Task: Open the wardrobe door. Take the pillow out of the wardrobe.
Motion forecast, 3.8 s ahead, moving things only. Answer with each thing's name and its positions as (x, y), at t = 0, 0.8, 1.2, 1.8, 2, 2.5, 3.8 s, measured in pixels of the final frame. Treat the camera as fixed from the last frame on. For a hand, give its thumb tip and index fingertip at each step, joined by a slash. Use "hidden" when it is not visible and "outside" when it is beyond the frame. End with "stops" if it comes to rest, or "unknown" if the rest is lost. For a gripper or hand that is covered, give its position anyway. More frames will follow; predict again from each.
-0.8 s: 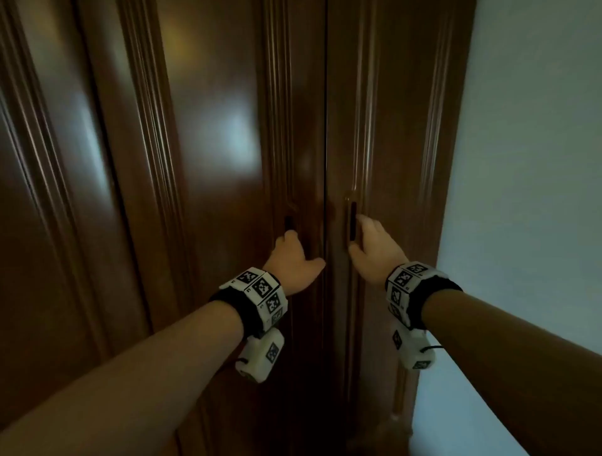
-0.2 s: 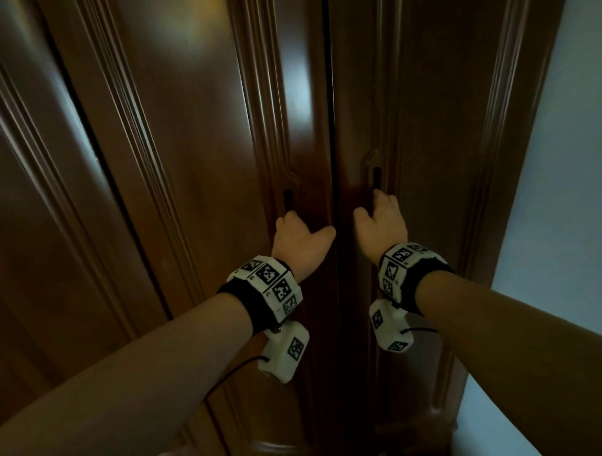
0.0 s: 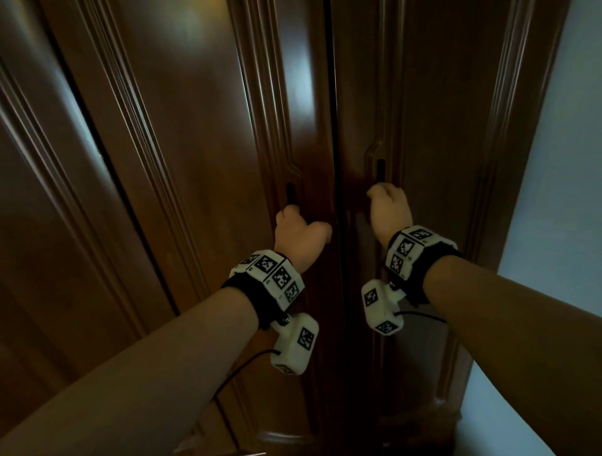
dark wooden wardrobe door: (233, 193) (227, 199) (171, 212) (105, 208) (99, 214) (95, 203) (95, 203)
dark wooden wardrobe door: (429, 193) (504, 197) (566, 210) outside outside outside outside
blue plaid pillow: hidden hidden (259, 165) (259, 165) (259, 165) (259, 165) (287, 143)
left hand: (331, 232)/(307, 214) (325, 276)/(256, 263) (153, 360)/(113, 338) (42, 412)/outside (95, 414)/outside (211, 343)/(153, 266) (283, 171)/(263, 143)
right hand: (373, 187)/(374, 183) (425, 243)/(497, 219) outside outside outside (492, 290)/(502, 228) (305, 177)/(300, 134)

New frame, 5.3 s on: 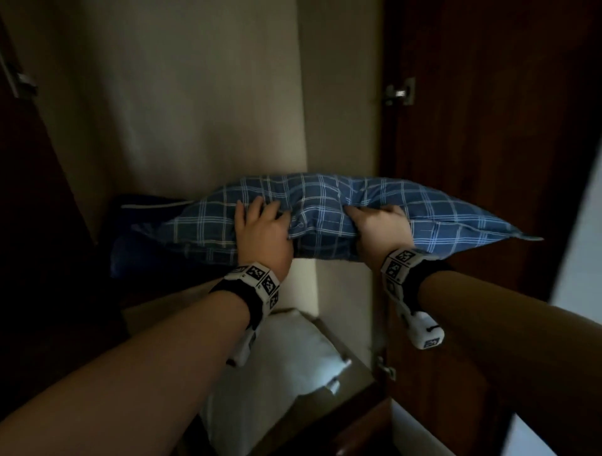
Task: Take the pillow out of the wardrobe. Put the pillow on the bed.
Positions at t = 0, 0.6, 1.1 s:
blue plaid pillow: (325, 218) outside hidden
left hand: (282, 242)/(285, 215) outside unknown
right hand: (355, 236)/(343, 209) outside unknown

